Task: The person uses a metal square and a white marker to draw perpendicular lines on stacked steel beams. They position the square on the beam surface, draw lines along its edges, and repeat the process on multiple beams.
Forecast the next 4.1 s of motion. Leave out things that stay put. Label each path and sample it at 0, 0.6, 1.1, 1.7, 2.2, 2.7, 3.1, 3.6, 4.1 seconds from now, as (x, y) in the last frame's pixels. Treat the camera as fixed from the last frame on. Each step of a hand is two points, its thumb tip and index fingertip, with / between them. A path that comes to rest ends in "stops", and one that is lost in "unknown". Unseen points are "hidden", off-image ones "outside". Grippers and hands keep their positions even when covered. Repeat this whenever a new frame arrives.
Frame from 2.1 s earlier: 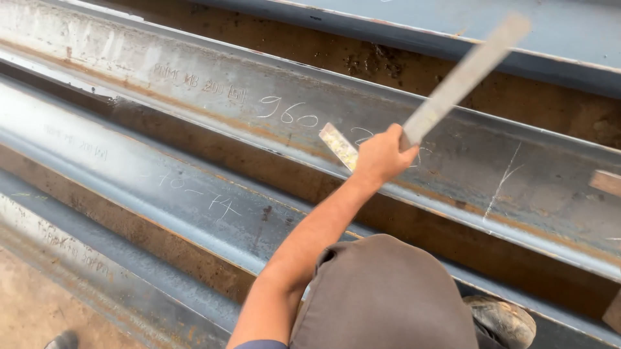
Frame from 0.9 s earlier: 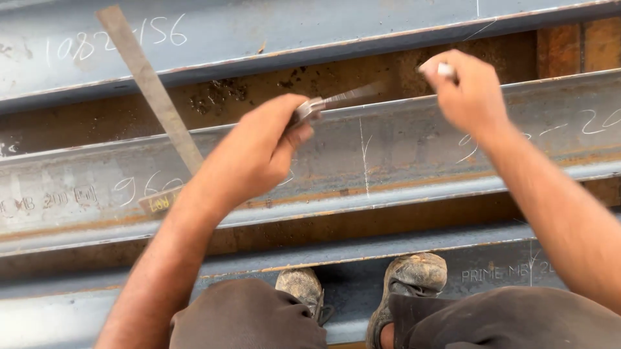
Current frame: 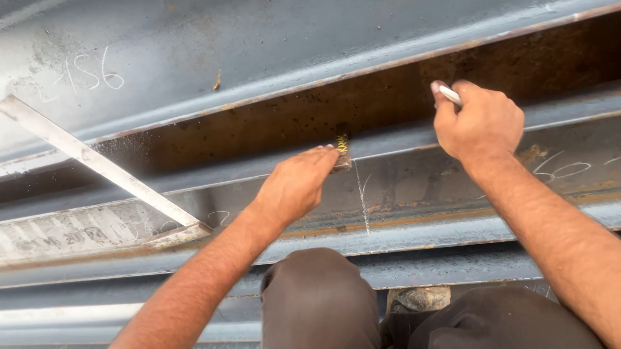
white chalk marker: (449, 94) (451, 94) (451, 93) (451, 92) (452, 91) (452, 87) (428, 79) (357, 123) (382, 198)
left hand: (314, 171)/(332, 152) (316, 170)/(335, 149) (316, 168)/(336, 148) (318, 165)/(334, 149) (325, 162)/(336, 144) stops
right hand: (437, 87)/(453, 112) (435, 87)/(453, 113) (435, 86)/(456, 115) (438, 87)/(456, 114) (434, 84)/(455, 109) (435, 81)/(455, 106) (423, 89)/(448, 77) (360, 121)/(359, 120) (393, 177)/(388, 190)

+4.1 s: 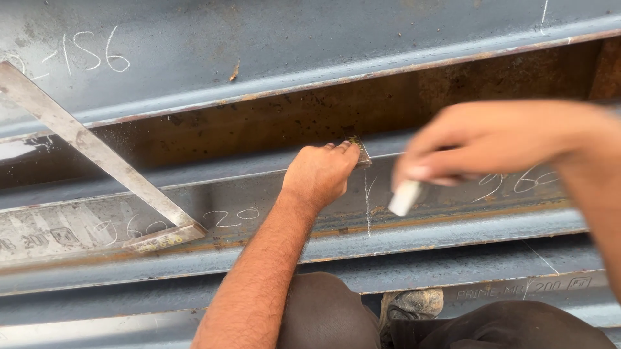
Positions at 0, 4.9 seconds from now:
large steel try square: (107, 158) outside
small steel try square: (361, 153) outside
left hand: (338, 163)/(347, 151) outside
right hand: (418, 176)/(408, 190) outside

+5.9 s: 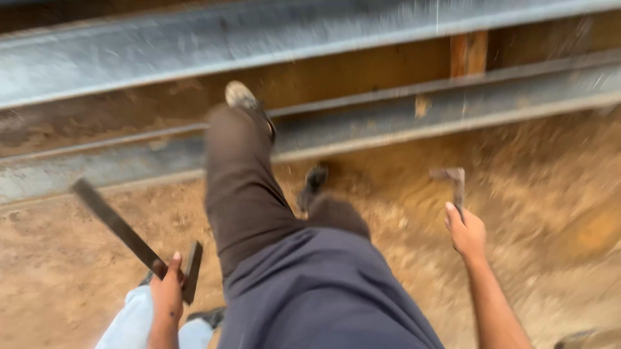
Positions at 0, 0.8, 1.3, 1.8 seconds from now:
large steel try square: (126, 234) (161, 309) (103, 320) (99, 315)
small steel try square: (458, 182) (427, 227) (344, 256) (309, 280)
left hand: (180, 257)/(181, 269) (200, 325)/(205, 335) (138, 332)/(144, 338) (123, 344)/(128, 346)
right hand: (448, 206)/(447, 222) (417, 247)/(419, 259) (341, 277)/(344, 288) (301, 298)/(305, 309)

